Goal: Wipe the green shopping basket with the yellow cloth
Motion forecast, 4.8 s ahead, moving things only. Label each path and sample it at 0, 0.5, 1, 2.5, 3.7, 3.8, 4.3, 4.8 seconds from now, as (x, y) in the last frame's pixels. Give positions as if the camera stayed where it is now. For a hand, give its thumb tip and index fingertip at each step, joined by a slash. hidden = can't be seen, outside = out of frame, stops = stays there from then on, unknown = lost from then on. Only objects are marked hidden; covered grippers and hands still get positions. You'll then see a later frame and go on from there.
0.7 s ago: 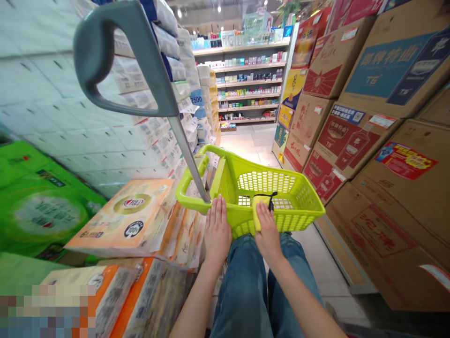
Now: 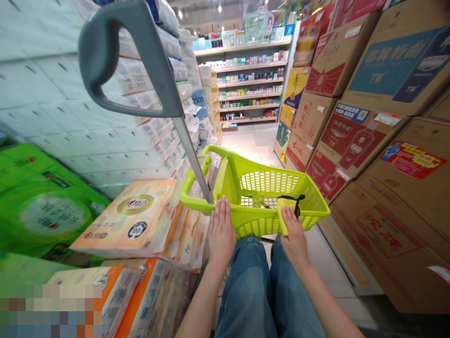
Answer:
yellow cloth with black trim: (286, 209) (254, 208) (255, 208) (287, 211) (236, 207) (247, 208) (257, 208) (279, 211)
right hand: (285, 233)/(280, 207) (263, 234)/(251, 207) (256, 233)/(249, 204) (287, 233)/(280, 208) (240, 231)/(227, 204) (254, 233)/(241, 207) (256, 229)/(248, 204) (284, 234)/(274, 210)

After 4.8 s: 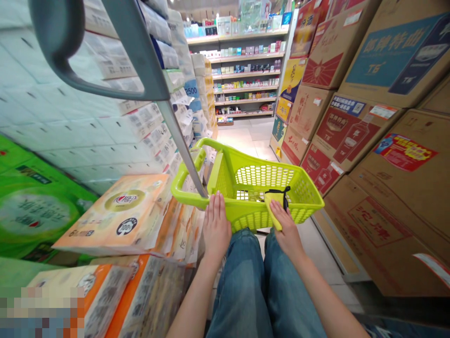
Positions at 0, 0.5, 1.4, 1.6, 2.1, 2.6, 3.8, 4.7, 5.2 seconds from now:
yellow cloth with black trim: (275, 205) (230, 199) (237, 201) (268, 204) (230, 199) (284, 204) (235, 201) (252, 202) (234, 200)
right hand: (279, 227)/(269, 203) (231, 221)/(220, 197) (241, 223)/(229, 200) (273, 225)/(263, 202) (232, 222)/(221, 197) (283, 224)/(275, 201) (241, 227)/(226, 201) (258, 227)/(245, 201) (238, 223)/(227, 195)

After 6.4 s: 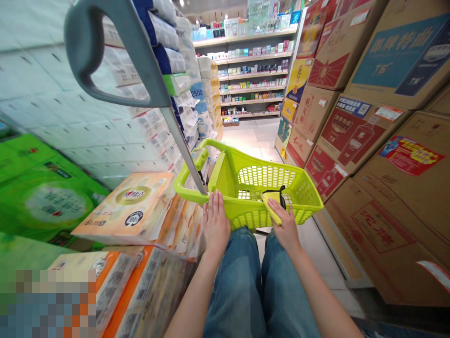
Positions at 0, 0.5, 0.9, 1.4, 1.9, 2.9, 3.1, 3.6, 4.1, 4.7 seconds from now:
green shopping basket cart: (249, 187) (255, 190) (255, 190) (257, 192) (258, 193) (256, 195) (256, 193) (259, 192) (254, 194) (251, 194)
yellow cloth with black trim: (272, 203) (287, 206) (323, 207) (312, 207) (287, 207) (325, 209) (292, 206) (326, 207) (298, 207) (285, 206)
left hand: (223, 217)/(220, 193) (273, 221)/(273, 199) (272, 220)/(274, 201) (273, 222)/(276, 202) (274, 221)/(277, 201) (275, 222)/(275, 201) (275, 220)/(274, 200) (275, 220)/(275, 200) stops
right hand: (274, 217)/(266, 202) (286, 222)/(279, 203) (319, 221)/(315, 203) (312, 223)/(304, 206) (287, 226)/(277, 205) (318, 224)/(316, 205) (291, 227)/(283, 203) (319, 222)/(319, 202) (299, 227)/(289, 203) (285, 226)/(275, 204)

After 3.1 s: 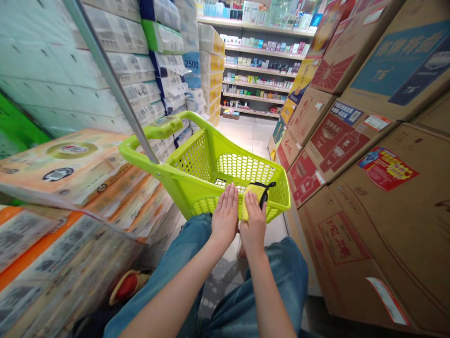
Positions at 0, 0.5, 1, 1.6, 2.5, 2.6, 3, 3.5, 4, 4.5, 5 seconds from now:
green shopping basket cart: (219, 177) (223, 176) (217, 177) (213, 177) (216, 179) (216, 182) (214, 189) (214, 187) (213, 187) stops
yellow cloth with black trim: (254, 197) (290, 206) (260, 199) (246, 196) (261, 206) (272, 212) (296, 239) (281, 227) (245, 213) (277, 229) (289, 231)
left hand: (232, 209)/(237, 188) (233, 210)/(237, 188) (230, 210)/(237, 188) (229, 212)/(237, 190) (228, 217)/(238, 195) (228, 221)/(237, 198) (224, 239)/(235, 213) (223, 232)/(235, 207) stops
right hand: (247, 219)/(245, 193) (279, 220)/(285, 199) (256, 221)/(252, 194) (241, 217)/(237, 191) (257, 230)/(253, 201) (266, 234)/(264, 206) (278, 255)/(287, 229) (274, 248)/(273, 221) (236, 241)/(233, 209) (262, 246)/(266, 217) (283, 250)/(281, 225)

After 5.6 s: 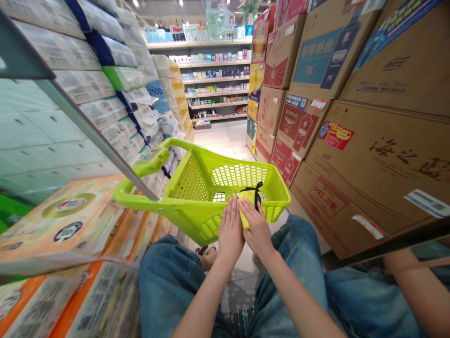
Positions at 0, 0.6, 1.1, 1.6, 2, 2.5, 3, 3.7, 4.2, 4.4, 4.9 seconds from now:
yellow cloth with black trim: (247, 204) (267, 201) (291, 202) (251, 205) (293, 204) (258, 206) (276, 203) (291, 204) (263, 202) (283, 198) (278, 183)
left hand: (238, 223)/(239, 199) (238, 223)/(239, 199) (237, 227)/(240, 201) (237, 224)/(239, 201) (240, 228)/(241, 203) (237, 224)/(239, 202) (238, 225)/(239, 201) (237, 227)/(240, 201) (236, 226)/(239, 202) (237, 225)/(240, 201) (241, 209)/(240, 190)
right hand: (249, 226)/(237, 203) (262, 217)/(255, 199) (288, 215)/(284, 200) (254, 224)/(241, 205) (290, 214)/(286, 200) (262, 226)/(249, 206) (270, 221)/(265, 200) (285, 217)/(282, 200) (266, 219)/(255, 203) (283, 209)/(277, 198) (280, 188)/(275, 185)

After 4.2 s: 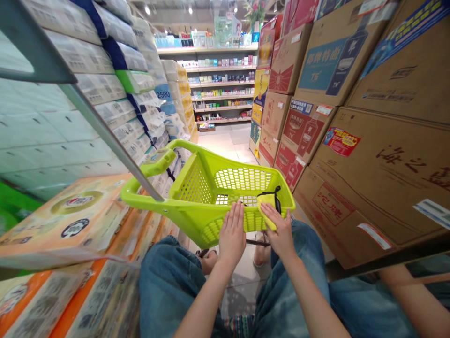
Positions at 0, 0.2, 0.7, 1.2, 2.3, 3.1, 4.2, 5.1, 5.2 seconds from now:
green shopping basket cart: (220, 193) (221, 194) (218, 191) (217, 181) (218, 197) (215, 197) (208, 195) stops
yellow cloth with black trim: (267, 207) (287, 204) (282, 188) (263, 197) (252, 227) (250, 224) (228, 240) (255, 223) (254, 223)
left hand: (239, 230)/(243, 206) (240, 229)/(244, 205) (244, 213)/(244, 194) (232, 195)/(221, 181) (203, 224)/(192, 204) (201, 224)/(189, 206) (200, 263)/(202, 237) (203, 265)/(200, 239) (203, 265)/(200, 239)
right hand: (269, 223)/(259, 207) (287, 215)/(281, 203) (284, 193)/(279, 189) (262, 201)/(258, 196) (256, 238)/(246, 226) (251, 233)/(244, 224) (237, 263)/(221, 239) (262, 244)/(249, 221) (258, 247)/(246, 220)

